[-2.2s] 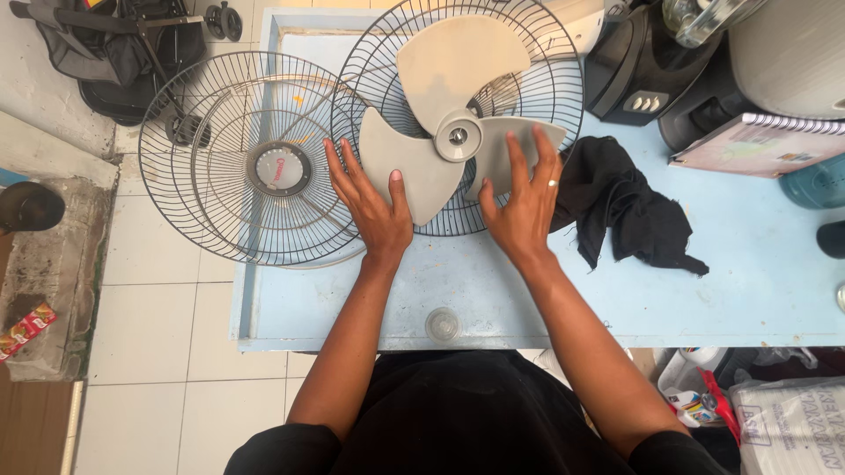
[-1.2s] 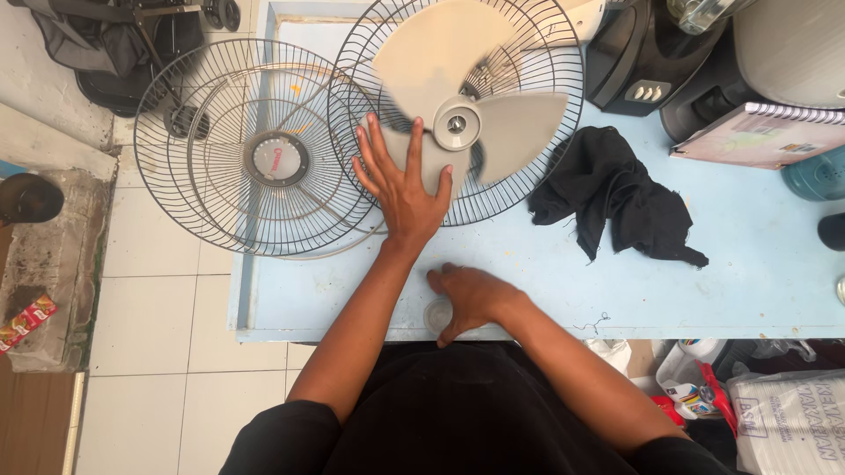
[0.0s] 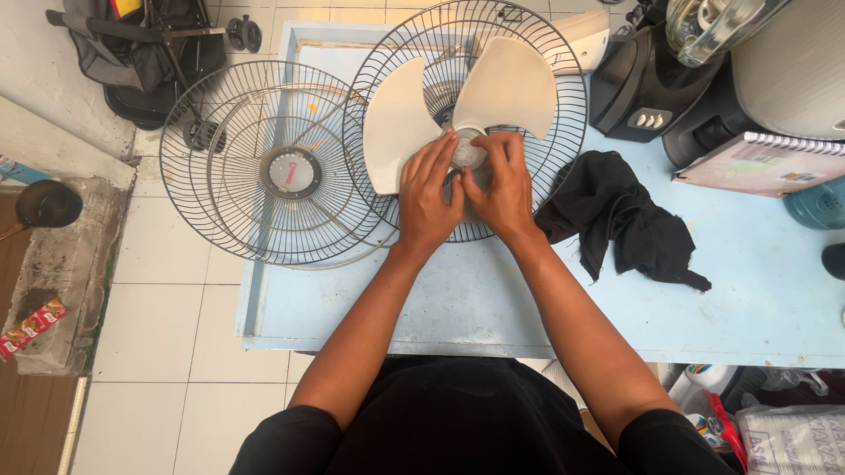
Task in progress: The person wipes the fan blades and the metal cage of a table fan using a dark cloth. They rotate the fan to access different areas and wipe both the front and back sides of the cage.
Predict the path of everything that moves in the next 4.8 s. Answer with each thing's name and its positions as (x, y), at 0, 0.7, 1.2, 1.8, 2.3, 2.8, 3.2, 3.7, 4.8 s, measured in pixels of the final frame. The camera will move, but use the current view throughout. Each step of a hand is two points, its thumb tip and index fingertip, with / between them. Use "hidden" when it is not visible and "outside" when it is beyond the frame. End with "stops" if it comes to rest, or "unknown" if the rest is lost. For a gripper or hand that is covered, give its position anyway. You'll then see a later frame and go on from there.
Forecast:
left hand: (457, 177)/(454, 136) (458, 179)/(452, 136) (449, 187)/(442, 132) (442, 189)/(429, 128) (445, 187)/(433, 131) (448, 191)/(433, 135) (451, 190)/(435, 138) (455, 189)/(435, 136) (436, 174)/(439, 125)
right hand: (464, 172)/(475, 142) (466, 166)/(482, 138) (467, 163)/(486, 159) (463, 165)/(481, 126) (464, 167)/(480, 127) (471, 165)/(484, 123) (465, 168)/(476, 127) (479, 167)/(502, 125) (468, 168)/(476, 138)

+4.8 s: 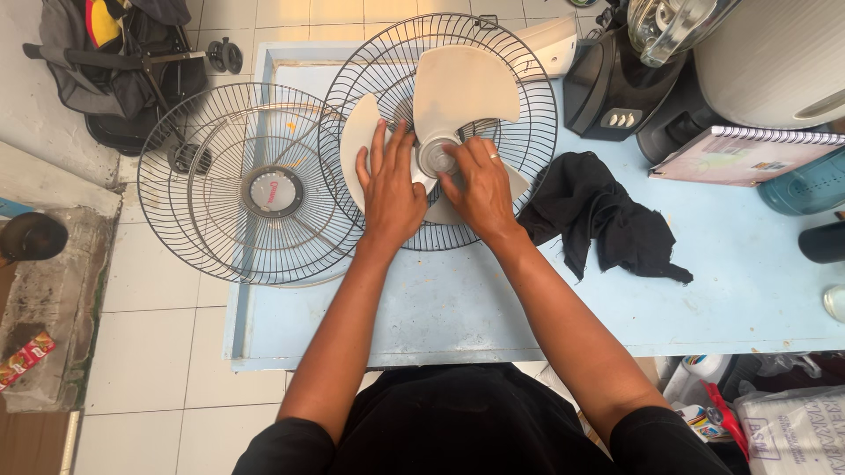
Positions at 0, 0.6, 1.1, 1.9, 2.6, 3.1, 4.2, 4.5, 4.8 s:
left hand: (412, 185)/(411, 137) (434, 203)/(432, 185) (440, 222)/(419, 193) (411, 180)/(373, 125) (406, 177)/(376, 115) (399, 158)/(390, 94) (398, 175)/(360, 113) (408, 202)/(368, 162) (403, 193)/(392, 199)
right hand: (443, 177)/(448, 148) (443, 176)/(440, 141) (434, 174)/(441, 149) (436, 173)/(458, 154) (431, 169)/(459, 162) (435, 173)/(441, 151) (435, 188)/(459, 180) (433, 186)/(454, 173) (433, 186)/(446, 150)

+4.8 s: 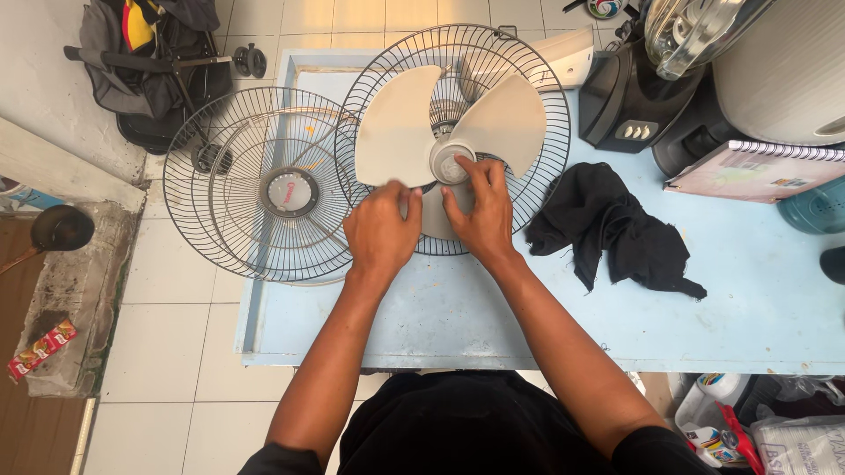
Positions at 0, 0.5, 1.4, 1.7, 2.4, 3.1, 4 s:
left hand: (415, 197)/(404, 203) (408, 175)/(359, 127) (412, 177)/(362, 126) (413, 176)/(366, 126) (409, 179)/(367, 126) (370, 172)/(354, 141) (376, 166)/(354, 125)
right hand: (445, 191)/(458, 157) (452, 189)/(482, 137) (436, 199)/(447, 155) (442, 199)/(445, 158) (455, 191)/(454, 157) (446, 180)/(466, 156) (452, 180)/(458, 152)

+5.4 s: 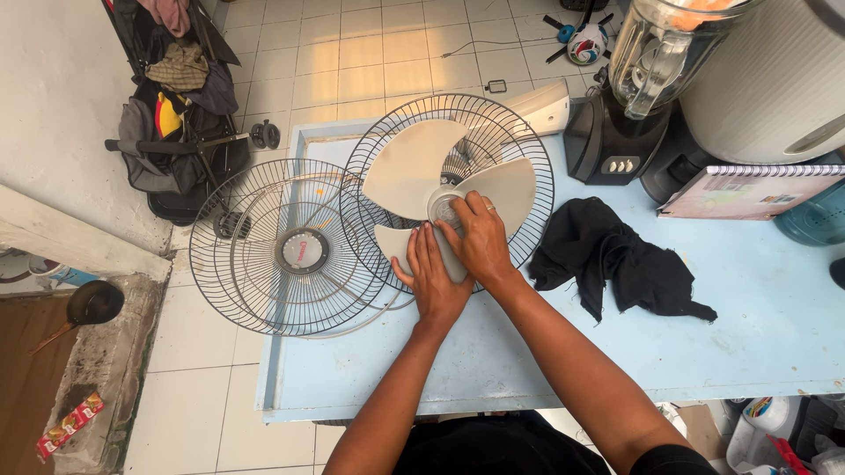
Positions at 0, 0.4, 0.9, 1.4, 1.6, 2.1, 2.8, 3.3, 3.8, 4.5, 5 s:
left hand: (477, 266)/(427, 227) (458, 275)/(425, 221) (403, 257)/(373, 225) (471, 272)/(402, 238) (484, 261)/(425, 227) (468, 268)/(427, 222) (445, 270)/(413, 232) (428, 267)/(406, 250) (500, 262)/(441, 229) (467, 278)/(433, 226) (404, 266)/(374, 243)

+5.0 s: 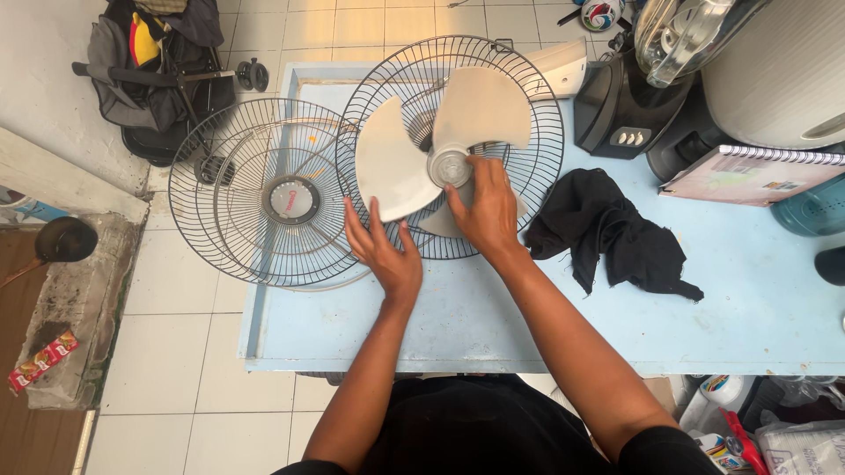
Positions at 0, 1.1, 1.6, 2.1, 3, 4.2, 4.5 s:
left hand: (402, 223)/(372, 196) (445, 225)/(421, 194) (462, 219)/(446, 177) (460, 220)/(447, 174) (463, 221)/(453, 174) (467, 234)/(468, 194) (468, 233)/(460, 187)
right hand: (449, 187)/(467, 157) (466, 199)/(468, 167) (467, 198)/(478, 153) (482, 169)/(448, 128) (475, 187)/(476, 147) (474, 232)/(471, 210) (481, 229)/(489, 205)

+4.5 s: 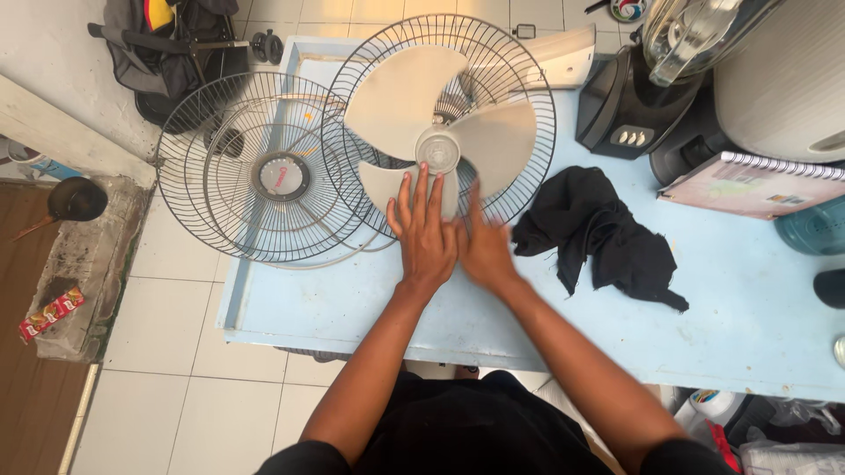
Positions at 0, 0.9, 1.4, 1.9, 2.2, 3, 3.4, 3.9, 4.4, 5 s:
beige three-blade fan propeller: (438, 148) (435, 142) (435, 143) (424, 138) (429, 138) stops
left hand: (444, 222)/(438, 174) (445, 200)/(436, 157) (438, 212)/(433, 161) (448, 208)/(445, 162) (427, 210)/(427, 175) (399, 182)/(369, 140) (399, 180)/(373, 133) (412, 179)/(388, 136) (421, 181)/(402, 138) (425, 183)/(411, 139)
right hand: (460, 219)/(471, 194) (465, 185)/(468, 135) (462, 201)/(471, 189) (452, 169)/(449, 141) (430, 164)/(439, 138) (420, 152)/(435, 139) (418, 155)/(432, 137) (469, 193)/(489, 205) (444, 176)/(454, 159) (431, 168)/(444, 143)

